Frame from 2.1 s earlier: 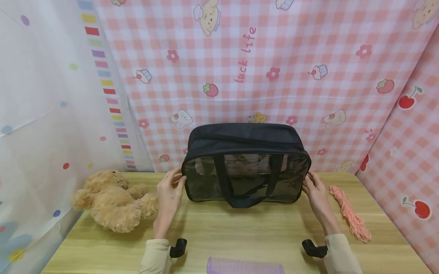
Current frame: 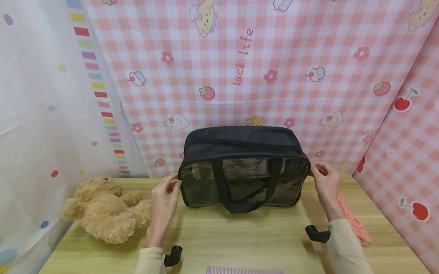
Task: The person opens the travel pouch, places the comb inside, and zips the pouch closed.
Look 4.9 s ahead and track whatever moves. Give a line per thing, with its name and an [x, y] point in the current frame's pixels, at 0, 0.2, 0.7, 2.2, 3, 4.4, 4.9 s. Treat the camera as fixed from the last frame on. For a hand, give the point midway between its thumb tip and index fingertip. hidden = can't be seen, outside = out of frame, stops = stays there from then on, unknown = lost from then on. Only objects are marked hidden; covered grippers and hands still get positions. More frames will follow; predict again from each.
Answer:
right hand: [304, 162] [306, 161] [308, 152] [290, 139] [276, 132] [253, 129] [246, 128]

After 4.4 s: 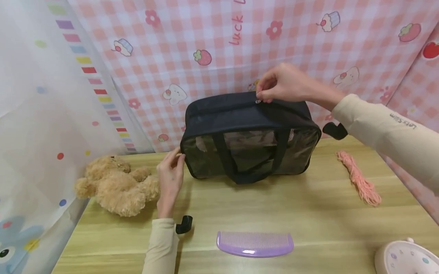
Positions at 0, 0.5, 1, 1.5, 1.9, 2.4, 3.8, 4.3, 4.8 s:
right hand: [255, 98] [247, 98] [238, 100] [230, 100] [224, 102] [213, 104] [201, 105] [206, 107] [215, 129]

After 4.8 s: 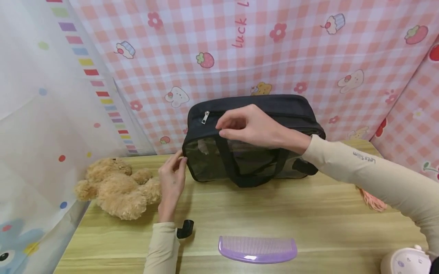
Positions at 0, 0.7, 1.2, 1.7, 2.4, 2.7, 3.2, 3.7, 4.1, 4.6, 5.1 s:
purple plastic comb: [258, 250] [258, 250] [258, 250] [258, 250] [257, 249] [257, 249] [256, 246] [256, 246] [260, 239] [263, 220] [270, 191]
right hand: [218, 133] [235, 185] [248, 209] [263, 224] [272, 235] [274, 235] [274, 232] [274, 228] [277, 218] [283, 201] [297, 173]

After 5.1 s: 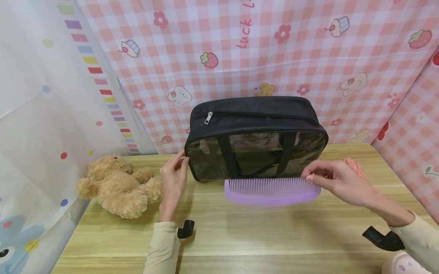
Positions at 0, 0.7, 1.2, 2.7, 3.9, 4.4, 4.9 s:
purple plastic comb: [272, 192] [276, 146] [282, 112] [272, 113] [257, 169] stops
right hand: [300, 175] [313, 133] [319, 102] [294, 94] [278, 112] [275, 111] [255, 107]

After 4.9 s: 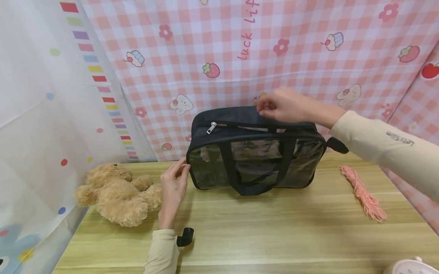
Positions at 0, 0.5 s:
right hand: [255, 115] [223, 114]

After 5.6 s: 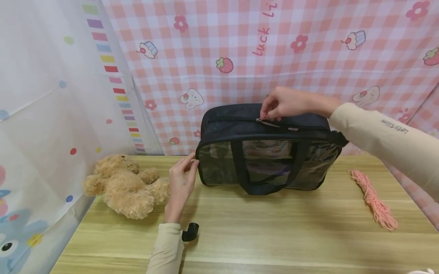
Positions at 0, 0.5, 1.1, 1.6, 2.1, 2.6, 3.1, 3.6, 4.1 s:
right hand: [260, 119] [275, 119] [298, 121] [309, 121] [330, 123] [331, 126] [336, 132] [334, 146] [329, 149]

